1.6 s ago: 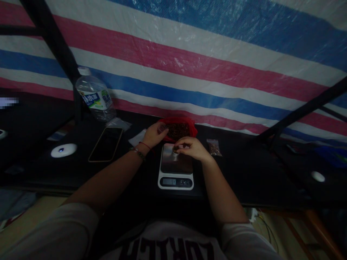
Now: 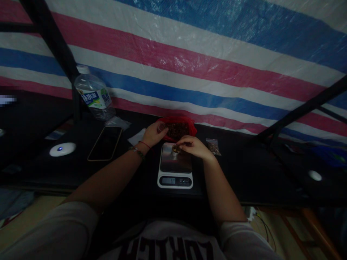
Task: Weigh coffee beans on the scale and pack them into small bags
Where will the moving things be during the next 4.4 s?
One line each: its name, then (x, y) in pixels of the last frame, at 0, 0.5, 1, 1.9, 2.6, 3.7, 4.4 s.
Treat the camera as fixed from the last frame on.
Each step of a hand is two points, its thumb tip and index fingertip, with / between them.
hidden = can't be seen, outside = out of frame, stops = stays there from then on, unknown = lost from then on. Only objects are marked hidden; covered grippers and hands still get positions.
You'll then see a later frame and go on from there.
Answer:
small clear plastic cup: (175, 150) (175, 150) (175, 150) (177, 148) (176, 133) (177, 147) (177, 147)
small clear zip bag: (162, 127) (161, 127) (163, 128) (165, 130) (168, 134) (158, 126) (157, 127)
left hand: (167, 130)/(166, 127) (167, 130)/(166, 126) (170, 133)/(168, 124) (172, 136)/(167, 129) (175, 140)/(171, 132) (165, 127)/(163, 124) (161, 126)/(160, 128)
right hand: (179, 147)/(176, 146) (181, 144)/(177, 143) (190, 133)/(184, 132) (177, 154)/(174, 145) (175, 138)/(176, 130) (177, 154)/(173, 142) (165, 133)/(159, 127)

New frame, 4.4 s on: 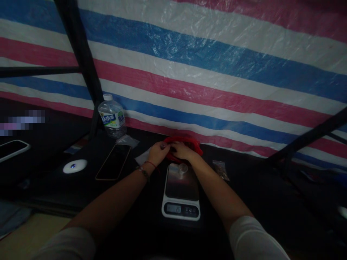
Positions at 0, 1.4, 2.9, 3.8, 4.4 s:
small clear plastic cup: (183, 169) (183, 169) hidden (182, 154) (183, 154)
small clear zip bag: (164, 147) (174, 164) (171, 150) stops
left hand: (169, 146)/(168, 147) (179, 171)/(179, 162) (174, 151)/(173, 148) (178, 158)/(177, 150) (174, 155)/(179, 148)
right hand: (172, 152)/(166, 146) (182, 158)/(177, 155) (195, 163)/(192, 161) (182, 159)/(180, 151) (186, 156)/(182, 153)

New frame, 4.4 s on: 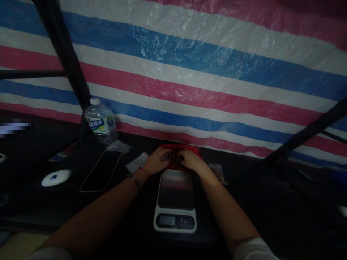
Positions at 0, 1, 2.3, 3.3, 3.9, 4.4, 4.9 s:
left hand: (168, 160)/(173, 153) (171, 158)/(169, 151) (173, 161)/(172, 154) (170, 155)/(168, 148) (171, 158)/(170, 152) (173, 161)/(172, 155) (173, 159)/(172, 153)
right hand: (181, 161)/(177, 157) (182, 159)/(178, 157) (175, 157)/(171, 153) (180, 153)/(173, 152) (179, 159)/(175, 159) (172, 155)/(170, 155) (173, 156)/(169, 148)

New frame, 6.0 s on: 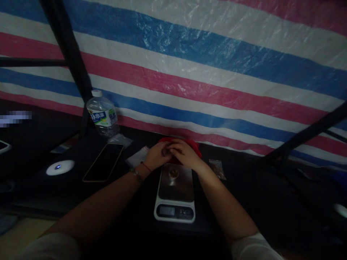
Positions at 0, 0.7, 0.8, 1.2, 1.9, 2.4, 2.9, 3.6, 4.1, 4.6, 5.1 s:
small clear plastic cup: (173, 174) (173, 174) (173, 174) (173, 174) (174, 169) (177, 148) (174, 148) (178, 168) (176, 170) stops
small clear zip bag: (166, 150) (170, 155) (169, 154) (166, 149) (164, 148) (168, 152) (167, 151) (161, 147) (168, 151) (176, 148) (170, 150)
left hand: (172, 153)/(172, 145) (174, 161)/(177, 147) (174, 160)/(175, 147) (171, 154)/(172, 143) (171, 151)/(168, 145) (174, 155)/(172, 149) (174, 154)/(171, 148) (168, 148)/(164, 138) (173, 154)/(169, 139) (173, 155)/(168, 136) (175, 155)/(175, 148)
right hand: (172, 149)/(167, 151) (173, 156)/(170, 154) (175, 150)/(171, 150) (180, 152)/(175, 150) (175, 178)/(167, 170) (175, 153)/(176, 139) (176, 151)/(171, 142) (178, 174)/(172, 167) (173, 154)/(169, 150) (186, 144)/(182, 145) (176, 148)/(175, 142)

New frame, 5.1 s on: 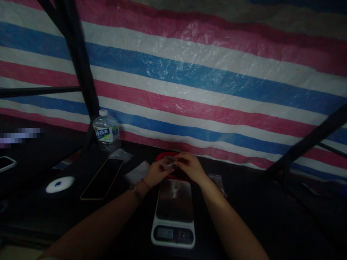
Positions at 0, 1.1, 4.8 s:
small clear zip bag: (169, 165) (183, 168) (210, 182)
left hand: (174, 170)/(174, 162) (177, 160)/(176, 159) (94, 193)/(92, 180)
right hand: (175, 163)/(173, 157) (189, 162)/(188, 163) (218, 173)/(216, 170)

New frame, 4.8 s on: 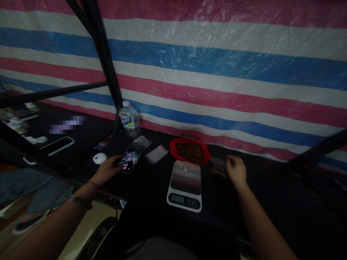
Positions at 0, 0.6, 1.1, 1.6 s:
right hand: (228, 160)/(226, 157) (198, 157)/(193, 157) (201, 158)/(196, 158) (200, 155)/(195, 156)

